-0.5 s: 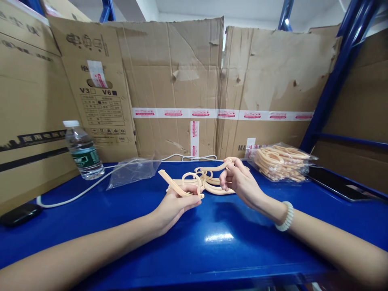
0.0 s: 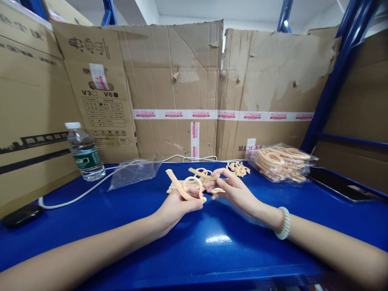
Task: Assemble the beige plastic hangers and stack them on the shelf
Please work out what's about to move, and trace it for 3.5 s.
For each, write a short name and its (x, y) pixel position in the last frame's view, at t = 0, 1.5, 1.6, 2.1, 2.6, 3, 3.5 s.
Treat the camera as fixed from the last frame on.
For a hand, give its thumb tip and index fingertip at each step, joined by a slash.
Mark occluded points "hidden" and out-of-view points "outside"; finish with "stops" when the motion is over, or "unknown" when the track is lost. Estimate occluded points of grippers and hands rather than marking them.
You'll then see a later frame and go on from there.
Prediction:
beige plastic hanger half: (184, 192) (186, 194) (186, 194) (186, 190) (186, 180) (189, 191) (194, 196)
beige plastic hanger half: (204, 175) (214, 186) (216, 187) (218, 187) (224, 180) (220, 191) (216, 196)
left hand: (206, 204)/(203, 200) (207, 211)/(205, 197) (206, 211)/(204, 199) (207, 205)/(203, 201) (185, 177)/(183, 174) (179, 188)/(177, 186) (195, 208)/(196, 193)
right hand: (216, 179)/(213, 177) (209, 207)/(208, 201) (208, 208)/(207, 202) (204, 206)/(204, 199) (227, 180)/(228, 177) (233, 191)/(232, 190) (220, 198)/(218, 181)

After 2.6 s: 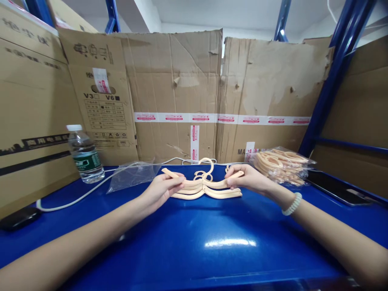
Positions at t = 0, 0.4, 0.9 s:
beige plastic hanger half: (185, 183) (188, 194) (193, 199)
beige plastic hanger half: (223, 183) (219, 194) (216, 199)
left hand: (185, 180)/(182, 177) (178, 190)/(176, 188) (195, 211)/(195, 196)
right hand: (226, 183)/(227, 180) (232, 194)/(231, 193) (219, 201)/(217, 183)

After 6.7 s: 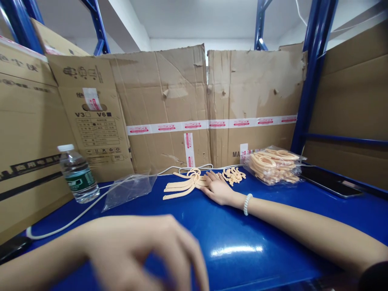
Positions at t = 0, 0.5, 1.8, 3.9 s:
beige plastic hanger half: (200, 186) (200, 186) (211, 195) (213, 195)
small beige hanger end piece: hidden hidden (239, 168) (233, 183)
right hand: (202, 187)/(203, 177) (234, 178)/(228, 175) (239, 169)/(237, 170) (225, 190)/(231, 191)

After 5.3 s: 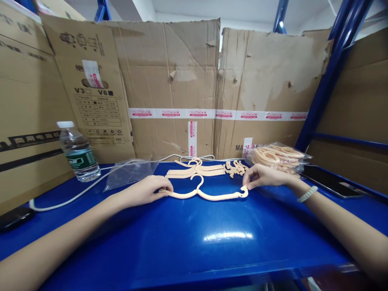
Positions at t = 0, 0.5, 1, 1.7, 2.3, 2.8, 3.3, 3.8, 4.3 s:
beige plastic hanger half: (182, 196) (181, 190) (181, 187) stops
beige plastic hanger half: (217, 198) (215, 190) (214, 187) stops
left hand: (170, 191)/(172, 195) (167, 189)/(168, 192) (165, 187)/(167, 188) (169, 181)/(168, 182) (165, 178)/(168, 180) (172, 182)/(175, 180) (173, 183)/(177, 181) (169, 176)/(173, 180) (170, 178)/(170, 177)
right hand: (247, 189)/(244, 188) (245, 190)/(246, 189) (243, 185)/(243, 185) (243, 176)/(238, 174) (239, 174)/(235, 174) (229, 183)/(222, 174) stops

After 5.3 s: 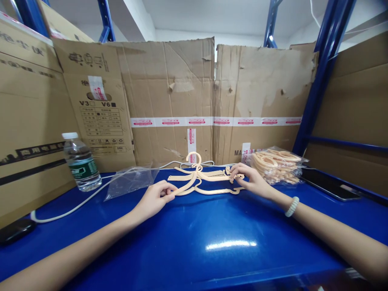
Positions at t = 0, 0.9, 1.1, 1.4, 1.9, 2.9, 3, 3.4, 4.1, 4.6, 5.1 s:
small beige hanger end piece: hidden hidden hidden (231, 170) (243, 164) (240, 168) (240, 169) (238, 173) (237, 175) (239, 171) (240, 167)
right hand: (236, 178)/(231, 181) (233, 181)/(227, 183) (232, 182)/(229, 185) (234, 172)/(231, 171) (246, 159)/(243, 159) (234, 181)/(233, 179) (233, 181)/(233, 178) (232, 179)/(233, 181) (230, 184)/(235, 184) (230, 183)/(236, 182) (235, 171)/(233, 173)

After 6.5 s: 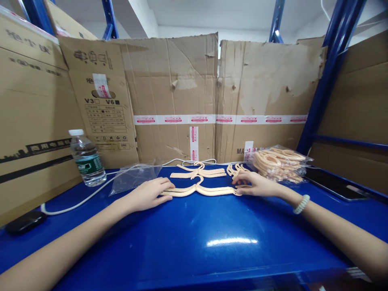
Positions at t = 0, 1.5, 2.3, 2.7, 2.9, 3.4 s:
left hand: (171, 195)/(176, 191) (173, 189)/(175, 190) (172, 187)/(174, 188) (168, 186)/(175, 187) stops
right hand: (236, 192)/(234, 187) (243, 188)/(242, 185) (245, 184)/(243, 185) (245, 178)/(242, 181) (244, 176)/(243, 179) (242, 176)/(240, 178)

